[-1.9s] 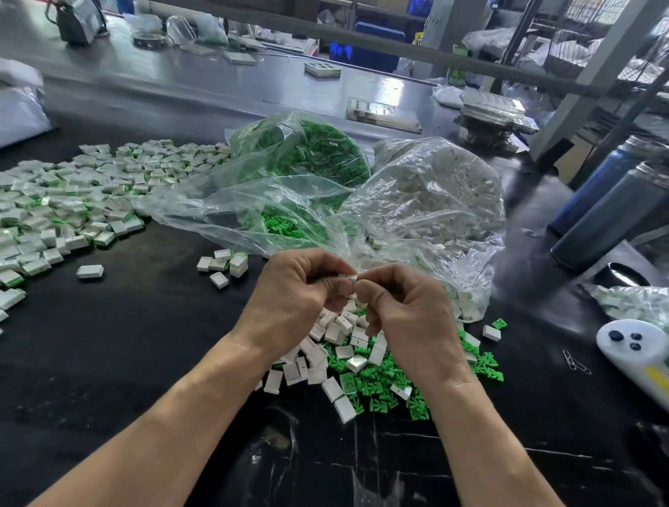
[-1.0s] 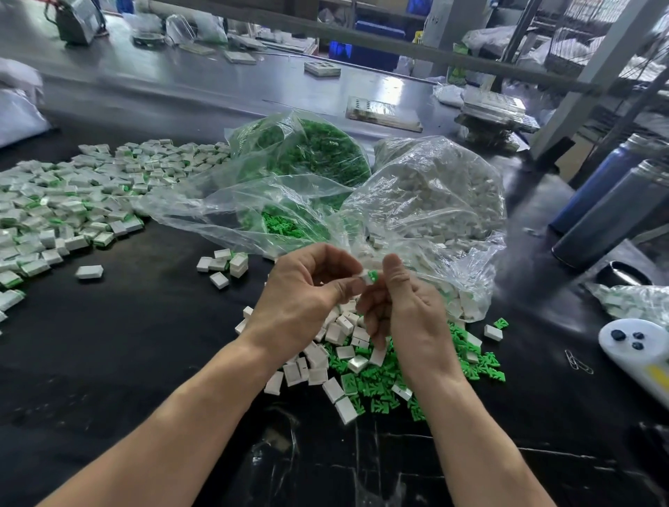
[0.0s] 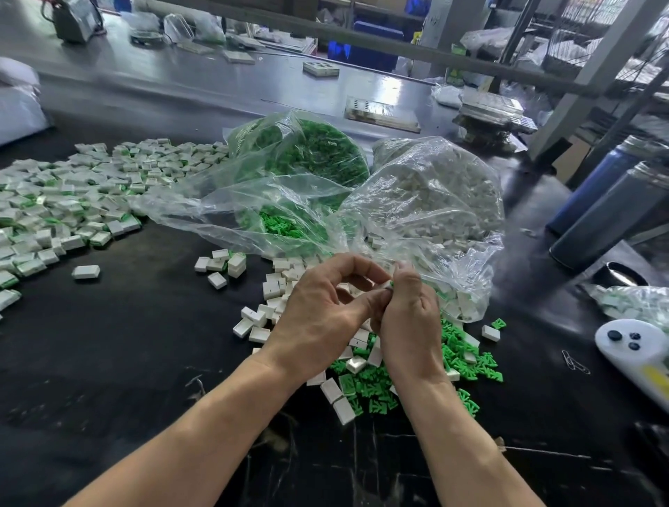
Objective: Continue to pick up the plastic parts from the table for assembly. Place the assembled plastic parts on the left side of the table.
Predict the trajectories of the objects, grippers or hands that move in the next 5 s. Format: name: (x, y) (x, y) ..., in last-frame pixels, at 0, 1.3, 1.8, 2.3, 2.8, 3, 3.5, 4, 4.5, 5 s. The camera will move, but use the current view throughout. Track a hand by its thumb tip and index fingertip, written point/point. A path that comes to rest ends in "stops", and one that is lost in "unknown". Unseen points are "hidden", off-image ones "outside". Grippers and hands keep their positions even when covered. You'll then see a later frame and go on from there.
white plastic housing with green insert: (388, 286) (380, 281) (359, 269) (349, 275) (236, 255) stops
left hand: (391, 293)/(386, 280) (381, 288)/(378, 282) (361, 276)/(358, 271) (346, 280)/(347, 272) (238, 241)/(234, 258) (240, 245)/(236, 265) (252, 228)/(251, 254) (339, 292)/(337, 270) (335, 284)/(331, 279) (331, 257)/(334, 260)
right hand: (403, 256)/(350, 278) (400, 252)/(347, 292) (367, 267)/(361, 267) (365, 272)/(362, 274) (381, 271)/(378, 281) (385, 271)/(382, 282) (398, 281)/(396, 291) (392, 297)/(401, 282) (392, 296)/(395, 299) (372, 278)/(378, 274)

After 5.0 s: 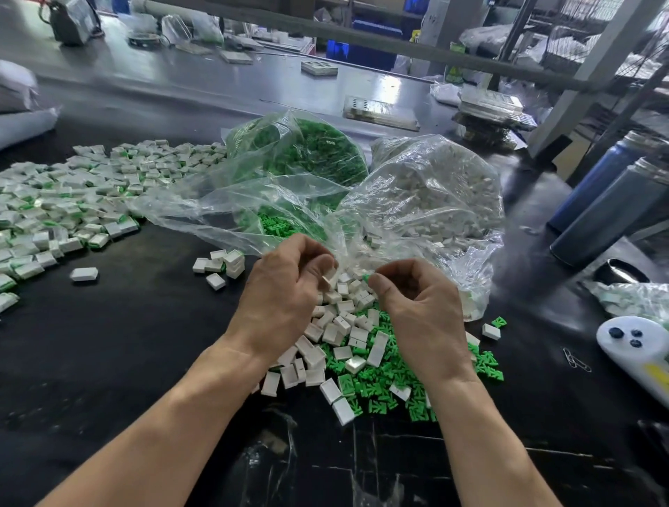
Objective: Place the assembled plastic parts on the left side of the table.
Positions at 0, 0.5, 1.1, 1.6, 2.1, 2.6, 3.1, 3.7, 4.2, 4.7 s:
white plastic housing: (328, 266) (349, 275) (351, 274) (346, 275) (356, 265) (349, 271) (350, 278) (350, 273) (354, 287) (355, 291)
left hand: (330, 257)/(332, 260) (349, 269)/(344, 263) (347, 274)/(347, 265) (354, 283)/(364, 265) (348, 269)/(360, 249) (356, 281)/(358, 259) (352, 288)/(360, 268) (351, 283)/(360, 265) (349, 294)/(364, 275) (342, 298)/(364, 284)
right hand: (371, 277)/(377, 274) (366, 274)/(369, 272) (367, 274)/(370, 275) (374, 269)/(373, 270) (374, 272)/(367, 259) (368, 272)/(368, 270) (367, 283)/(364, 279) (367, 276)/(360, 283) (366, 291)/(365, 298) (363, 299)/(364, 308)

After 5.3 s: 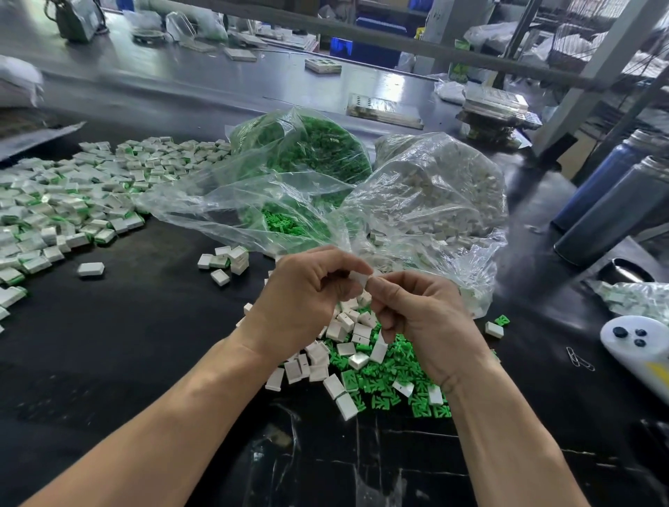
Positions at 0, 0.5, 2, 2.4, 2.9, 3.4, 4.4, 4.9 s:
white plastic housing: (359, 278) (367, 282) (385, 275) (383, 273) (369, 259) (374, 266) (273, 254) (235, 250)
green plastic insert: hidden hidden hidden hidden (374, 258) hidden hidden (245, 253)
left hand: (352, 286)/(368, 272) (363, 287)/(376, 273) (387, 283)/(387, 277) (385, 282)/(388, 275) (374, 267)/(373, 259) (383, 273)/(376, 268) (248, 243)/(236, 245) (238, 252)/(230, 244)
right hand: (366, 286)/(366, 294) (376, 291)/(372, 298) (403, 254)/(350, 263) (400, 256)/(348, 268) (396, 243)/(377, 263) (384, 259)/(377, 267) (402, 259)/(390, 271) (404, 260)/(391, 273)

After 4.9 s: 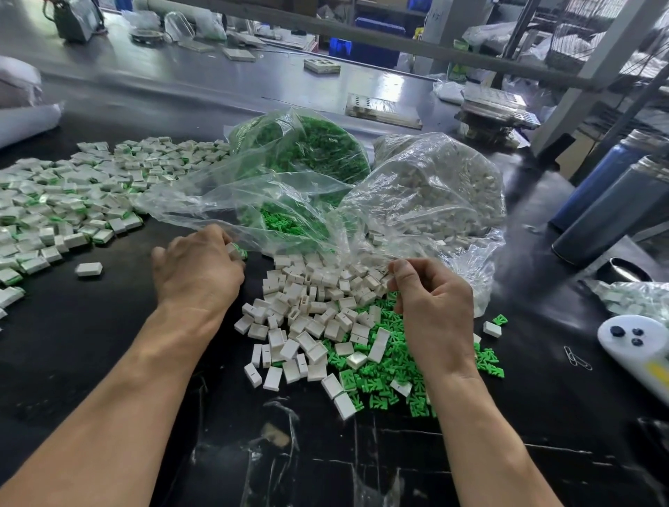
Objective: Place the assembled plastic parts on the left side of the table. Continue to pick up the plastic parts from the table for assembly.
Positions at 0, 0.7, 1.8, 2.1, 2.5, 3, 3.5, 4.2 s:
white plastic housing: hidden hidden hidden (342, 264) (352, 268) (352, 273) stops
green plastic insert: hidden hidden hidden (390, 272) (370, 263) (359, 273) (364, 266) (365, 271)
left hand: (236, 252)/(228, 244) (245, 238)/(218, 243) (327, 269)/(317, 260) (348, 269)/(337, 268) (350, 279)/(356, 262) (356, 281)/(354, 270) (360, 282)/(360, 265) (355, 284)/(360, 268)
right hand: (402, 260)/(389, 272) (405, 263)/(401, 279) (380, 306)/(386, 310) (389, 271)/(392, 271) (374, 271)/(372, 257) (362, 281)/(364, 271) (368, 275)/(363, 271) (367, 279)/(364, 286)

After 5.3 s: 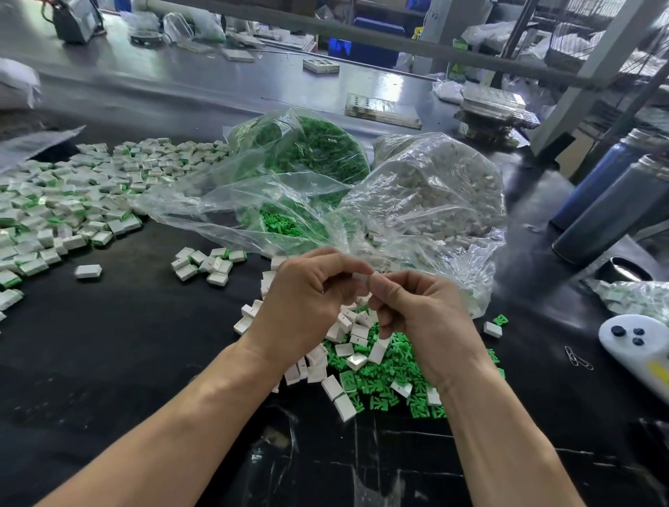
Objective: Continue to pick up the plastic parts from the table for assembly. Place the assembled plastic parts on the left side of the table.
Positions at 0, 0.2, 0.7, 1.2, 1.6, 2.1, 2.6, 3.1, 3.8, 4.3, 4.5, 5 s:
white plastic housing: (361, 278) (362, 275) (378, 276) (391, 283) (392, 287) (384, 279) (376, 272) (368, 265) (354, 269) (253, 257) (222, 253) (214, 256)
green plastic insert: hidden hidden (387, 276) (398, 282) (397, 287) (389, 278) (381, 270) (373, 263) (361, 268) hidden hidden hidden
left hand: (356, 285)/(369, 274) (364, 283)/(371, 265) (379, 286)/(385, 265) (389, 285)/(390, 277) (389, 293)/(390, 281) (389, 293)/(390, 283) (388, 291)/(388, 283) (366, 270)/(367, 263) (355, 271)/(357, 266) (246, 247)/(248, 248) (229, 249)/(225, 251) (244, 237)/(232, 249)
right hand: (370, 283)/(368, 294) (372, 278)/(370, 284) (405, 244)/(357, 293) (407, 251)/(368, 292) (406, 255)/(355, 274) (405, 258)/(357, 279) (401, 258)/(352, 267) (408, 245)/(372, 277) (375, 265)/(367, 267) (381, 268)/(376, 281) (387, 270)/(381, 286) (396, 284)/(393, 292)

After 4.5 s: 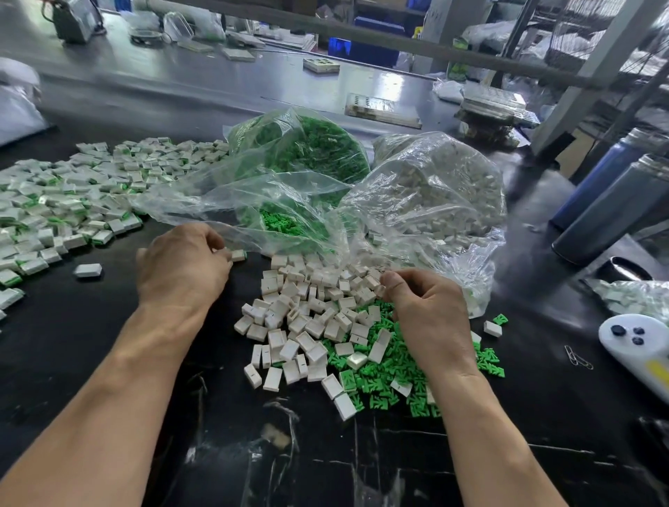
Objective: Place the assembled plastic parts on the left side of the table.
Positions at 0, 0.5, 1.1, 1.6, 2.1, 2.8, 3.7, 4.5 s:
white plastic housing: (223, 252) (214, 255) (202, 259) stops
white plastic housing: hidden hidden (340, 318) (335, 308) (345, 291) (358, 269) (358, 272) (358, 282)
green plastic insert: hidden hidden hidden hidden (388, 289) (368, 265) (365, 268) hidden
left hand: (229, 248)/(225, 250) (244, 236)/(233, 248) (353, 330)/(343, 310) (349, 314)/(343, 301) (353, 299)/(346, 291) (356, 273)/(354, 262) (357, 274)/(355, 264) (349, 289)/(359, 282)
right hand: (387, 269)/(381, 285) (396, 283)/(393, 292) (378, 311)/(381, 308) (379, 315)/(383, 319) (389, 278)/(392, 280) (374, 269)/(374, 260) (369, 270)/(367, 269) (361, 289)/(360, 287)

